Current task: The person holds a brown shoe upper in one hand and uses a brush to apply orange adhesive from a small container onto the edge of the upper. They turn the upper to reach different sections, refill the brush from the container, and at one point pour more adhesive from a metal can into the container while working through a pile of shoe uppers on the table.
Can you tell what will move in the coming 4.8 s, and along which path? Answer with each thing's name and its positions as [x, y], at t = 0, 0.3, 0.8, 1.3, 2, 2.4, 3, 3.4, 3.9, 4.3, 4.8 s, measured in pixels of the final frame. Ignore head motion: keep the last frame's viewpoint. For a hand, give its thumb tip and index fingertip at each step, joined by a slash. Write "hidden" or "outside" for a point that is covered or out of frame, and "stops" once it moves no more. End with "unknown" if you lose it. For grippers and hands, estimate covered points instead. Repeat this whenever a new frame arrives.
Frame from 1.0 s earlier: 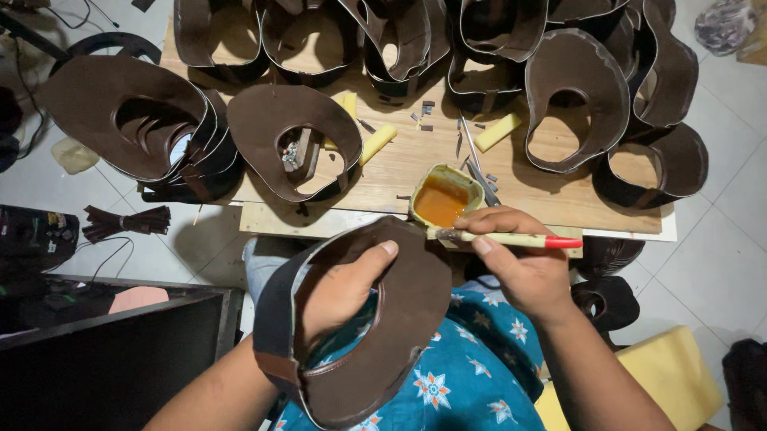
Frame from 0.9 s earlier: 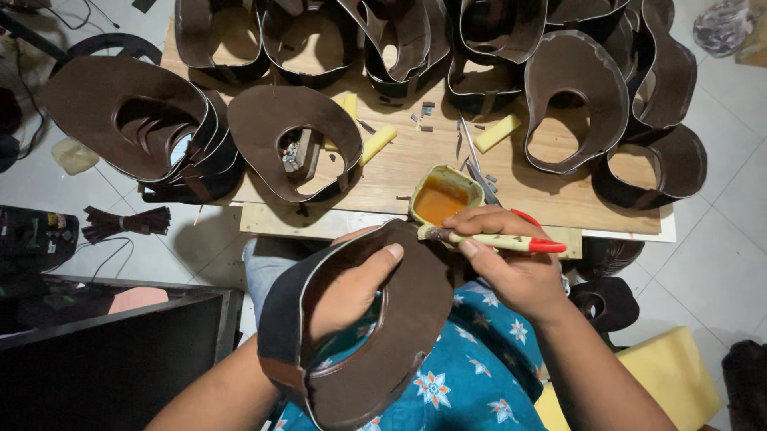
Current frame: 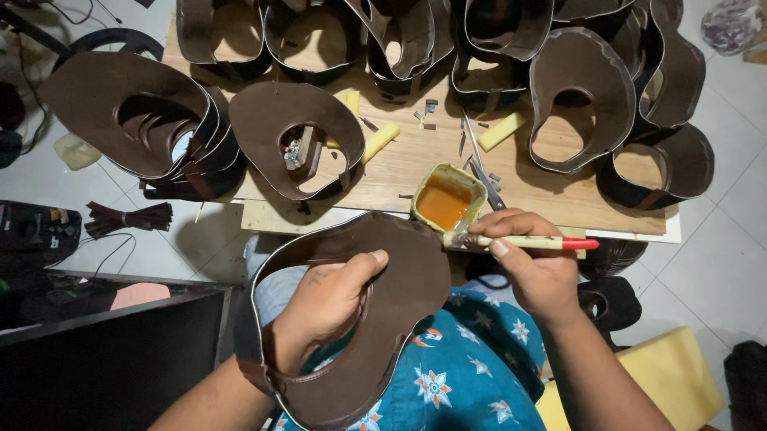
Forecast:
brown and black shoe upper: [357, 317] [353, 314] [334, 305] [334, 305] [359, 256] [373, 256] [378, 262] [377, 255] [371, 248] [371, 269] [373, 250]
cream glue brush with red tip: [520, 242] [512, 241] [515, 235] [517, 224] [515, 216] [512, 198] [515, 185] [508, 198] [514, 204] [471, 200] [524, 209]
left hand: [378, 256]/[393, 282] [378, 252]/[391, 286] [382, 254]/[402, 262] [379, 241]/[384, 204] [375, 213]/[386, 186] [397, 217]/[412, 196] [402, 222]/[419, 186] [402, 216]/[415, 179] [384, 203]/[394, 176] [393, 248]/[399, 232] [399, 229]/[406, 233]
right hand: [495, 246]/[491, 235] [489, 246]/[486, 233] [493, 237]/[486, 225] [490, 228]/[483, 216] [493, 221]/[493, 218] [486, 200]/[484, 186] [484, 189]/[483, 178] [482, 203]/[480, 186] [485, 206]/[482, 196] [454, 207]/[466, 191] [501, 209]/[497, 208]

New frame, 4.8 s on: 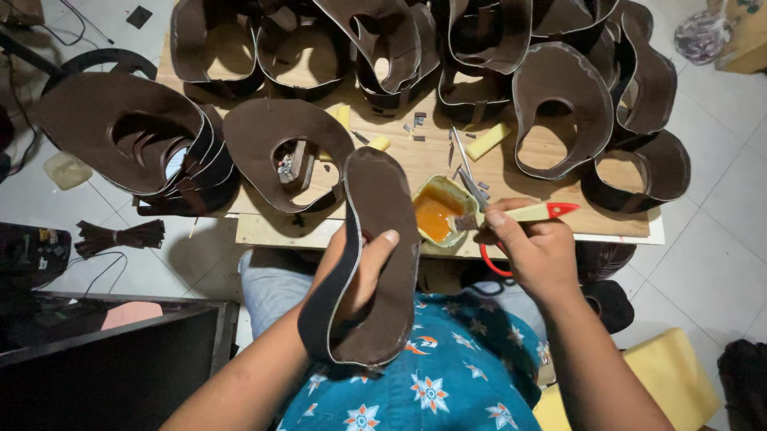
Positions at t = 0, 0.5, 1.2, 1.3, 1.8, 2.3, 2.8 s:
brown and black shoe upper: [367, 260] [384, 267] [381, 271] [382, 269] [374, 256] [365, 271] [366, 271]
cream glue brush with red tip: [513, 215] [508, 207] [501, 200] [497, 199] [480, 257] [500, 211] [505, 205]
left hand: [392, 238]/[399, 242] [410, 240]/[416, 220] [409, 250]/[416, 205] [410, 247]/[417, 202] [397, 228]/[397, 179] [401, 255]/[376, 286] [408, 254]/[377, 280]
right hand: [491, 216]/[487, 215] [484, 211]/[482, 199] [473, 205]/[472, 184] [470, 205]/[469, 187] [458, 268]/[456, 260] [476, 214]/[473, 196] [477, 208]/[477, 187]

